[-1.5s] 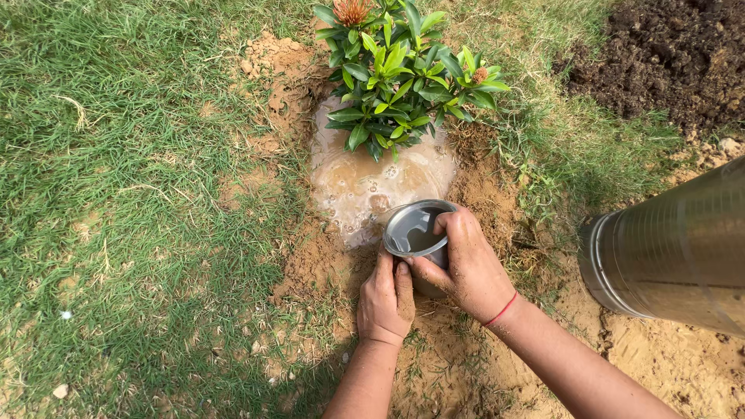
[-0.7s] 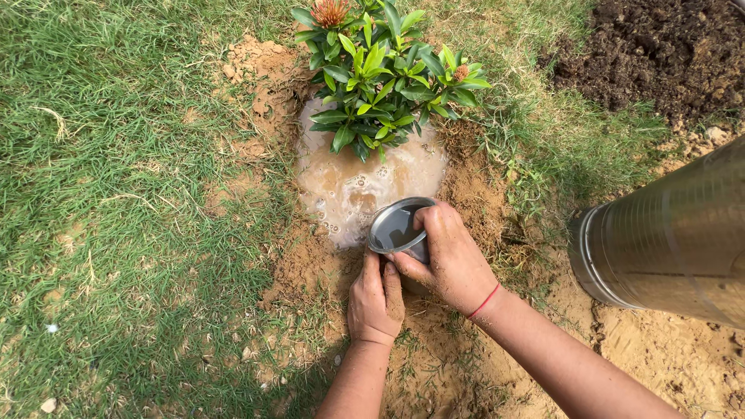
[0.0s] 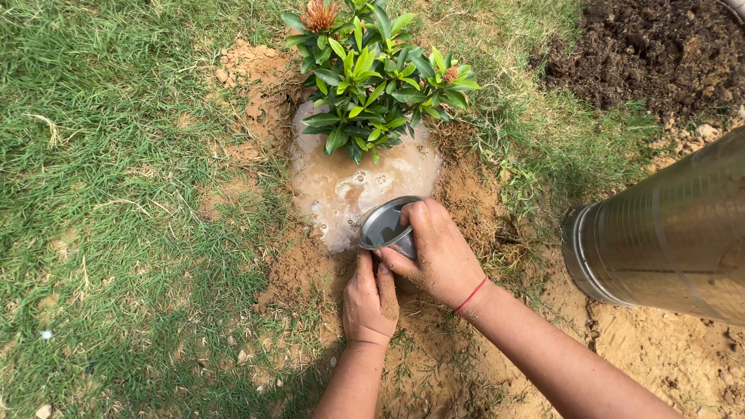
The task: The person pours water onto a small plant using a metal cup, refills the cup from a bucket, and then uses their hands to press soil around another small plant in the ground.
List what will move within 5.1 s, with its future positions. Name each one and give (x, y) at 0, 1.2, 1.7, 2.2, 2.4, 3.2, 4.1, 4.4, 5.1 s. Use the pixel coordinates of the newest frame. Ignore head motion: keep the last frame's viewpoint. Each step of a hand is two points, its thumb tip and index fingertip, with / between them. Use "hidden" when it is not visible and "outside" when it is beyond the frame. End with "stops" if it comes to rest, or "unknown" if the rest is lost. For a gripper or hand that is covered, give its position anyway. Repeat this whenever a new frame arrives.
left hand: (386, 261)/(370, 236) (388, 253)/(363, 228) (389, 254)/(364, 229) (388, 255)/(362, 230) (388, 253)/(362, 230) (388, 252)/(360, 228) (398, 255)/(362, 233) stops
right hand: (383, 253)/(406, 221) (378, 242)/(403, 210) (375, 239)/(398, 207) (372, 240)/(392, 204) (371, 238)/(390, 201) (366, 237)/(387, 196) (370, 243)/(385, 180) (369, 242)/(384, 178) (364, 239)/(376, 161)

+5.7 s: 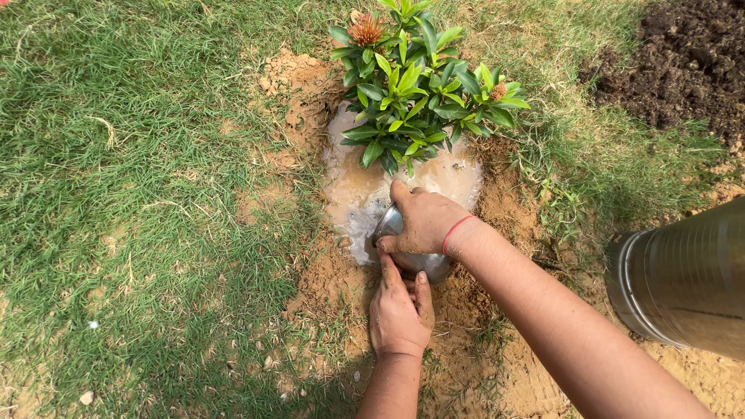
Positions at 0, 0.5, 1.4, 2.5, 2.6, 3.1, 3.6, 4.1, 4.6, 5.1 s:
small steel cup: (411, 244) (416, 243) (451, 256) outside outside outside hidden outside outside outside
left hand: (421, 273)/(380, 246) (422, 274)/(379, 244) (414, 286)/(407, 254) (697, 388)/(662, 296) outside/(721, 314) outside outside outside outside outside
right hand: (384, 249)/(400, 196) (388, 245)/(405, 195) (432, 284)/(471, 250) (675, 388)/outside (723, 407)/outside outside outside outside outside outside

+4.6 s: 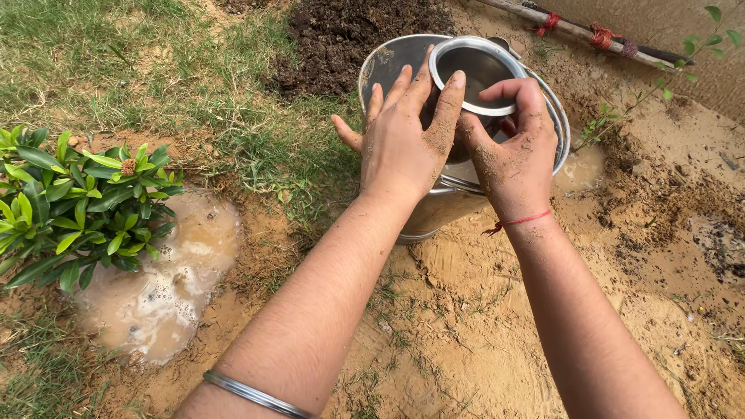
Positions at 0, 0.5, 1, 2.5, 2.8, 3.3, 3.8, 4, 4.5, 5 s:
small steel cup: (474, 86) (463, 100) (443, 114) (465, 164) (463, 168) (472, 165) stops
steel bucket: (454, 130) (454, 130) (454, 130) (454, 130) (454, 130) (454, 130) (432, 142) (430, 145) (424, 147) (464, 169)
left hand: (463, 90)/(429, 68) (445, 109)/(414, 71) (434, 131)/(392, 119) (436, 135)/(419, 136) (432, 137)/(420, 139) (379, 127)/(346, 60) (359, 131)/(321, 86) (356, 131)/(349, 82) (350, 133)/(345, 81) (384, 151)/(381, 102)
right hand: (460, 112)/(489, 100) (454, 137)/(467, 123) (447, 148)/(459, 147) (430, 159)/(430, 138) (423, 169)/(416, 144) (445, 145)/(457, 103) (523, 136)/(547, 99) (521, 163)/(520, 128) (523, 151)/(524, 133) (569, 219)/(585, 171)

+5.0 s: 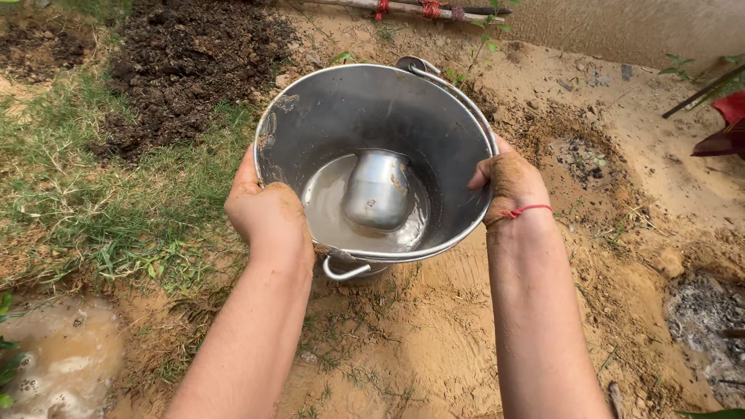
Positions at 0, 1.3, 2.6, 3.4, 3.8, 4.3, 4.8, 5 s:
steel bucket: (372, 169) (670, 284) (714, 287) stops
left hand: (286, 185)/(262, 136) (601, 242)/(614, 196) (642, 286)/(681, 250) (595, 299)/(616, 261) (600, 298)/(606, 261) (600, 303)/(594, 273) (598, 299)/(589, 261) (596, 286)/(592, 257)
right hand: (480, 177)/(477, 128) (720, 358)/outside (690, 302)/(726, 260) (645, 316)/(653, 258) (637, 315)/(641, 261) (629, 313)/(627, 259) (615, 305)/(609, 262) (619, 296)/(616, 251)

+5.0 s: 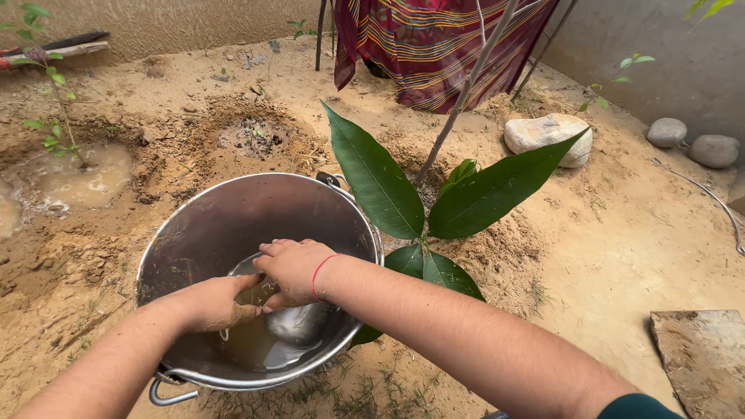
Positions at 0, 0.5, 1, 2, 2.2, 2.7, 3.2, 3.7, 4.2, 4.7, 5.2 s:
small steel cup: (296, 314) (298, 308) (299, 303) (298, 311) (297, 289) (324, 218) (471, 199) (466, 232) (462, 243) (464, 246) (458, 258)
left hand: (257, 316)/(264, 277) (274, 320)/(277, 311) (256, 324)/(256, 320) (252, 315)/(261, 308) (249, 303)/(260, 250) (281, 232)/(289, 178) (435, 199)/(439, 161) (425, 242)/(441, 195) (432, 238)/(426, 223) (428, 240)/(428, 217) (421, 248)/(421, 224)
right hand: (273, 314)/(260, 266) (280, 316)/(260, 252) (279, 316)/(273, 296) (275, 310)/(309, 288) (277, 304)/(304, 276) (338, 245)/(355, 228) (479, 216)/(493, 213) (468, 240)/(481, 235) (467, 245)/(481, 245) (465, 245)/(484, 249) (457, 246)/(479, 253)

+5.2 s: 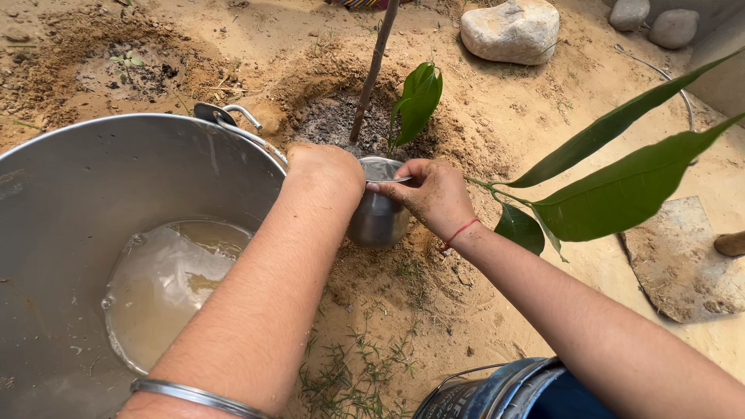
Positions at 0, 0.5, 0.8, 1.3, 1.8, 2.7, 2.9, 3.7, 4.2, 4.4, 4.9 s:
small steel cup: (377, 203) (376, 211) (374, 214) (374, 215) (373, 213) (380, 219) (387, 222) (398, 213) (405, 207) (403, 209) (412, 221)
left hand: (339, 202)/(335, 177) (341, 203)/(337, 176) (343, 199)/(338, 176) (341, 206)/(338, 179) (344, 192)/(340, 178) (381, 269)/(349, 231) (386, 274)/(358, 235) (365, 227)/(388, 216) (344, 197)/(331, 180) (343, 206)/(326, 185) (338, 208)/(319, 180)
right hand: (375, 191)/(399, 192) (375, 190)/(396, 195) (375, 189)/(393, 197) (374, 188)/(393, 197) (376, 186)/(392, 196) (371, 208)/(400, 198) (371, 212)/(402, 202) (406, 187)/(416, 187) (395, 203)/(420, 194) (391, 210)/(415, 196) (393, 224)/(413, 195)

